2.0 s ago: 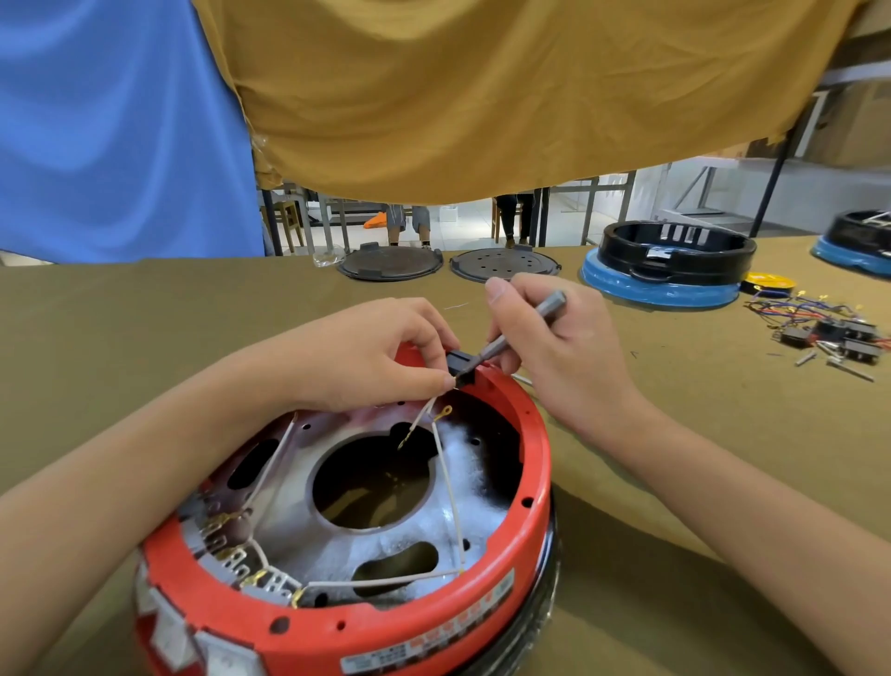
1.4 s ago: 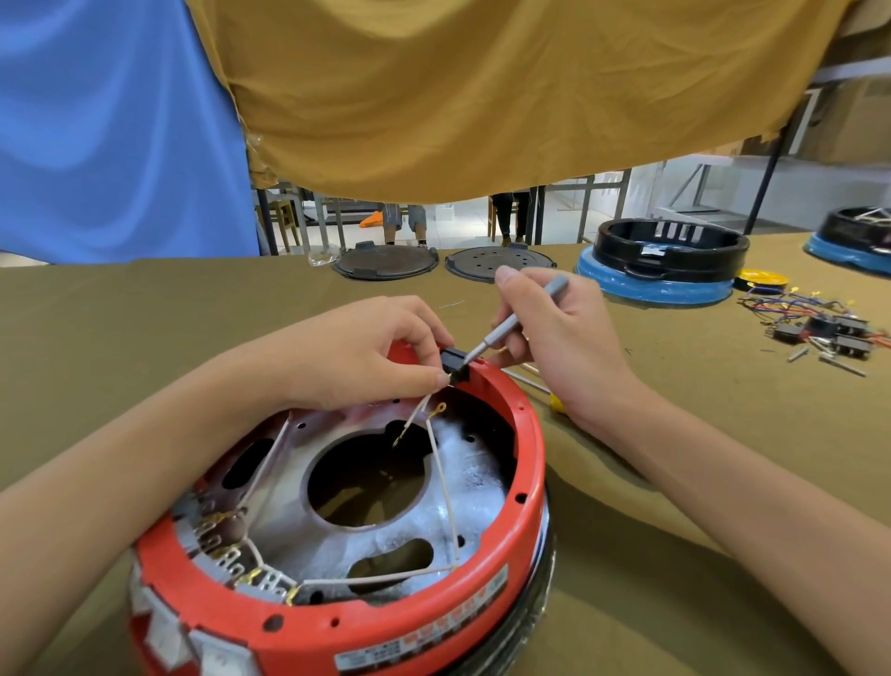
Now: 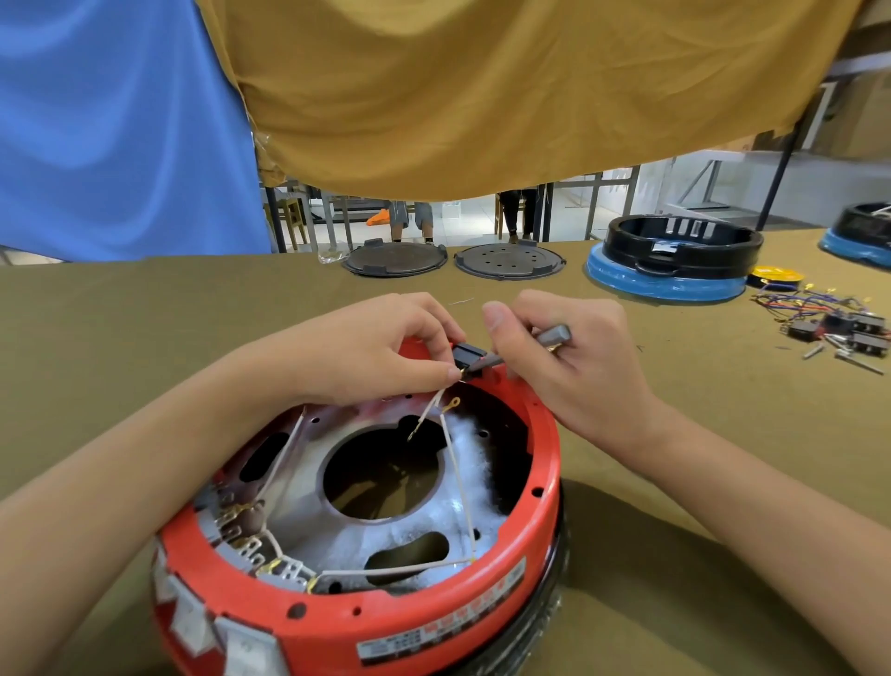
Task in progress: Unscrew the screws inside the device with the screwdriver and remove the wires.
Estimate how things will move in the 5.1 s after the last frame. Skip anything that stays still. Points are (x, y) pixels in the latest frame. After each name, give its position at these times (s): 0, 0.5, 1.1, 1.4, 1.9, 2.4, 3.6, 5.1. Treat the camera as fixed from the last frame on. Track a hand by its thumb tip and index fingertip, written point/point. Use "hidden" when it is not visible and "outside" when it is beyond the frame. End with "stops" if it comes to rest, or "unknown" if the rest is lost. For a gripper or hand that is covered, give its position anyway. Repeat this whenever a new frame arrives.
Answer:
slim gray screwdriver: (518, 350) (514, 352) (520, 348) (512, 345) (542, 358) (529, 362) (531, 365) (520, 352)
left hand: (466, 373)/(450, 385) (465, 375)/(450, 387) (465, 371)/(451, 382) (462, 374)/(448, 385) (465, 376)/(449, 385) (458, 374)/(435, 382) stops
right hand: (493, 299)/(523, 353) (486, 308)/(507, 355) (487, 305)/(514, 353) (473, 321)/(490, 350) (517, 350)/(503, 345) (491, 349)/(495, 362) (505, 355)/(507, 373) (512, 333)/(502, 353)

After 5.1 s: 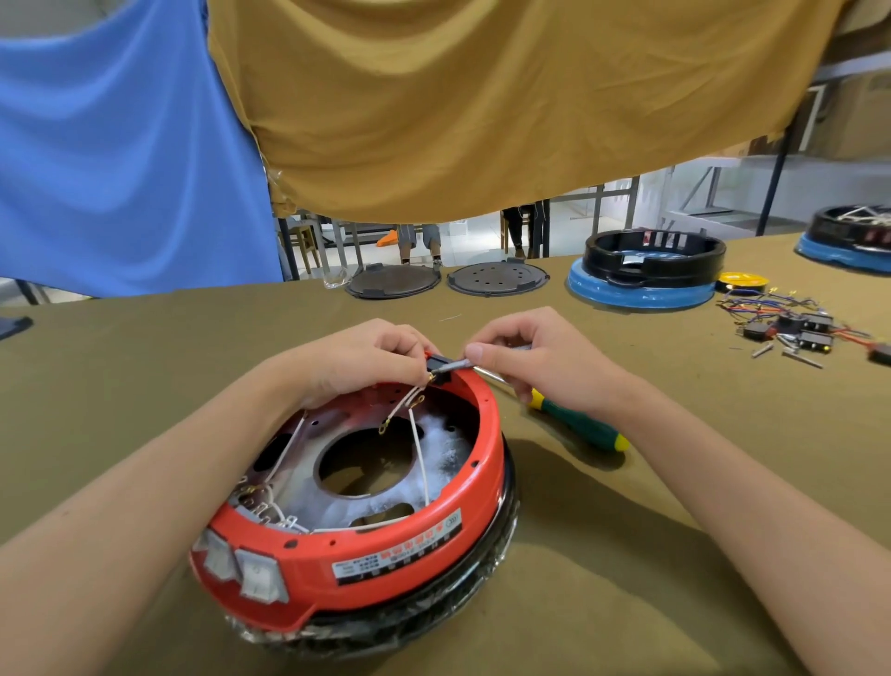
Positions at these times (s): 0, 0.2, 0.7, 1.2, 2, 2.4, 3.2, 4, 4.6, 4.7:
round red appliance housing: (351, 499) (351, 499) (351, 499) (353, 493) (425, 469) (407, 489) (415, 484) (376, 456) (374, 464) (374, 464)
slim gray screwdriver: (476, 361) (484, 345) (525, 314) (579, 304) (534, 312) (524, 324) (523, 322) (489, 336) stops
short white wire: (398, 406) (397, 390) (458, 330) (533, 320) hidden hidden hidden hidden hidden hidden
long white wire harness with brass terminals: (356, 527) (356, 527) (356, 527) (356, 527) (356, 527) (356, 527) (356, 527) (356, 527) (359, 490) (361, 490)
left hand: (424, 381)/(409, 390) (426, 366)/(421, 380) (459, 299)/(456, 316) (411, 352)/(408, 333) (367, 372)/(384, 356) (361, 386)/(378, 355) (332, 391)/(354, 371) (360, 352)/(360, 340) (448, 374)/(449, 388) (446, 375)/(448, 389)
right hand: (469, 346)/(462, 362) (485, 344)/(458, 341) (475, 338)/(504, 348) (536, 342)/(561, 331) (489, 341)/(528, 349) (487, 366)/(518, 357) (489, 365)/(519, 355) (488, 338)/(474, 351) (472, 335)/(471, 348) (469, 330)/(471, 351)

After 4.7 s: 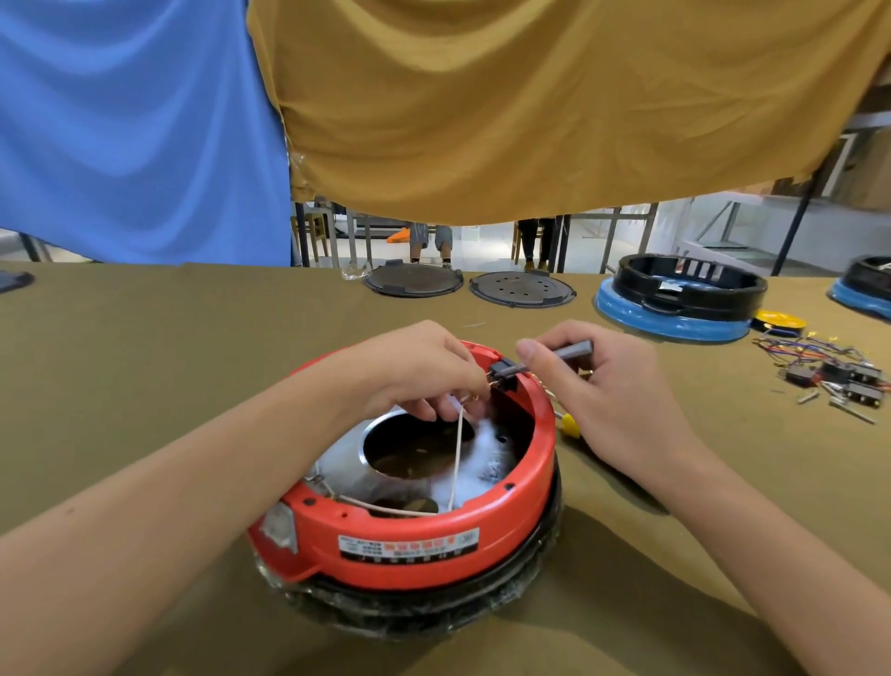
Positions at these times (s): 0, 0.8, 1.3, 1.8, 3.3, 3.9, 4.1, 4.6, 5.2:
slim gray screwdriver: (543, 360) (499, 338) (501, 338) (508, 338) (513, 345) (516, 338) (521, 334) stops
right hand: (522, 344)/(521, 366) (464, 324)/(495, 341) (470, 328)/(503, 344) (477, 323)/(506, 345) (486, 333)/(501, 352) (486, 327)/(507, 347) (492, 321)/(515, 342) (495, 315)/(520, 339) (497, 315)/(518, 338)

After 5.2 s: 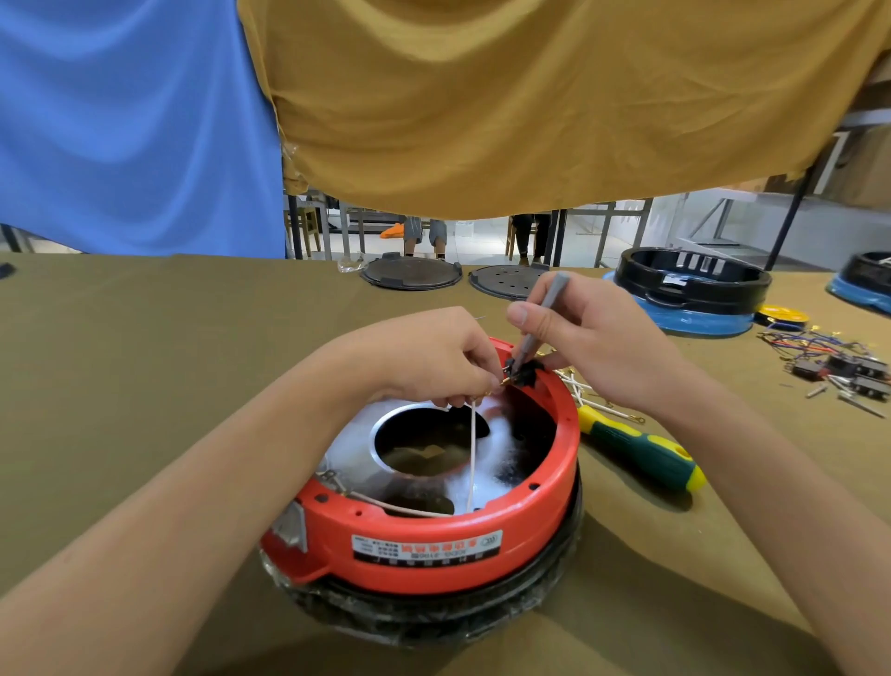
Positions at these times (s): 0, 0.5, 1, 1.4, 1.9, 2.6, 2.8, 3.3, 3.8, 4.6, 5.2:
round red appliance housing: (420, 481) (420, 481) (420, 481) (420, 481) (420, 481) (415, 474) (416, 473) (436, 470) (447, 475) (448, 478) (440, 506)
slim gray screwdriver: (539, 322) (544, 323) (559, 315) (568, 304) (541, 306) (503, 344) (491, 336) (543, 322) (524, 324) (549, 318) (536, 314)
long white wire harness with brass terminals: (394, 506) (399, 507) (393, 504) (391, 504) (391, 503) (372, 496) stops
left hand: (492, 370)/(499, 384) (490, 375)/(495, 392) (500, 375)/(491, 384) (516, 360)/(513, 375) (467, 342)/(492, 343) (336, 363)/(359, 341) (326, 354)/(364, 343) (392, 335)/(412, 318) (359, 368)/(380, 353) (392, 345)/(420, 332) (420, 366)/(444, 340)
right hand: (508, 305)/(530, 329) (517, 302)/(534, 329) (555, 266)/(541, 314) (580, 255)/(559, 308) (513, 307)/(514, 314) (479, 381)/(478, 350) (474, 385)/(473, 347) (508, 347)/(519, 330) (503, 348)/(507, 332) (528, 335)/(527, 324) (518, 340)/(512, 308)

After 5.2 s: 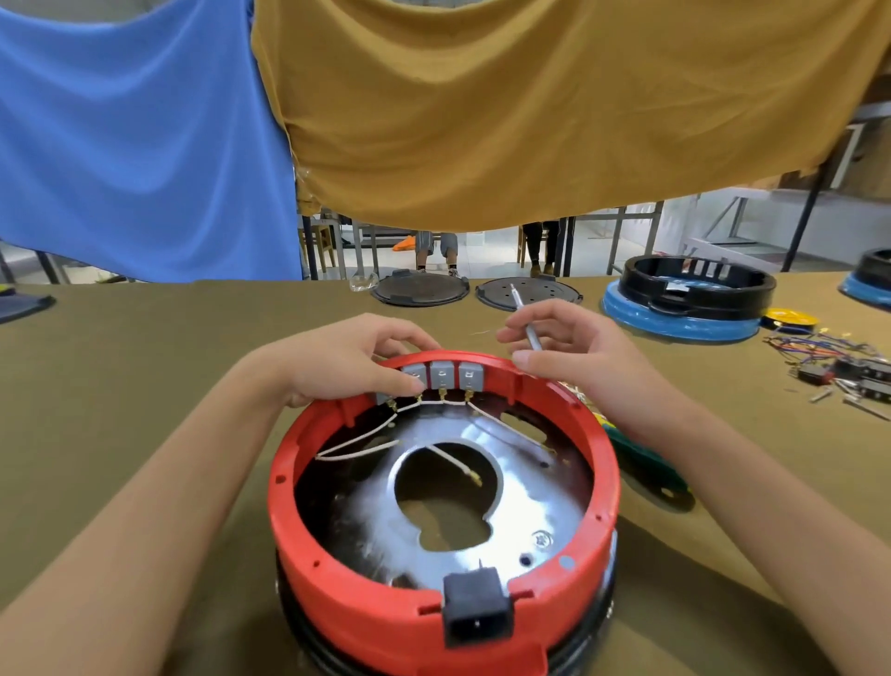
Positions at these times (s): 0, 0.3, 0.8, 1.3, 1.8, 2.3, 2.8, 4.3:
round red appliance housing: (444, 516) (473, 536) (482, 540) stops
slim gray screwdriver: (530, 332) (522, 347) (528, 344) (555, 307) (566, 344) (551, 377) (528, 370) (534, 370)
long white wire harness with brass terminals: (356, 438) (356, 438) (356, 438) (397, 454) (396, 452) (398, 455) (394, 455) (403, 458)
left hand: (424, 384)/(446, 358) (449, 403)/(464, 375) (463, 414)/(485, 382) (471, 419)/(486, 404) (475, 432)/(500, 427) (477, 436)/(503, 429) (483, 437)/(508, 431) (502, 434)/(508, 433)
right hand: (514, 357)/(508, 327) (518, 393)/(498, 351) (524, 351)/(498, 331) (543, 317)/(539, 299) (563, 331)/(553, 341) (525, 371)/(542, 386) (500, 342)/(532, 377) (504, 353)/(533, 382)

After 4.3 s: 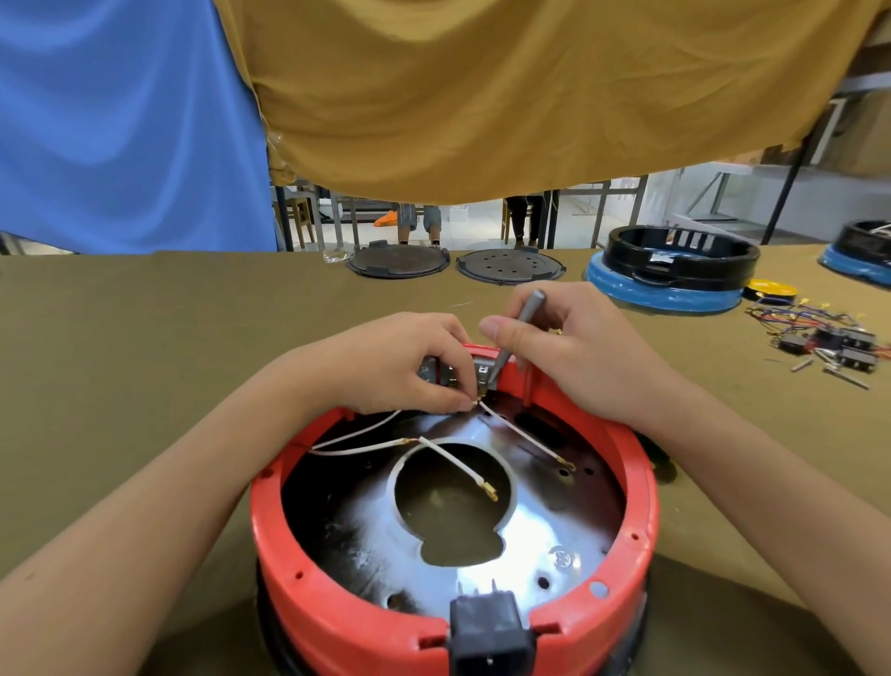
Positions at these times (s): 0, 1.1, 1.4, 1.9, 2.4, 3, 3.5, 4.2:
left hand: (478, 408)/(484, 406) (477, 406)/(483, 406) (477, 408)/(483, 409) (476, 407)/(481, 405) (464, 407)/(474, 399) (444, 406)/(445, 400) (449, 412)/(454, 409) (458, 413)/(459, 413)
right hand: (480, 320)/(511, 351) (481, 323)/(510, 353) (492, 308)/(514, 344) (484, 318)/(513, 350) (496, 307)/(515, 345) (481, 330)/(508, 361) (475, 328)/(489, 352) (468, 330)/(485, 354)

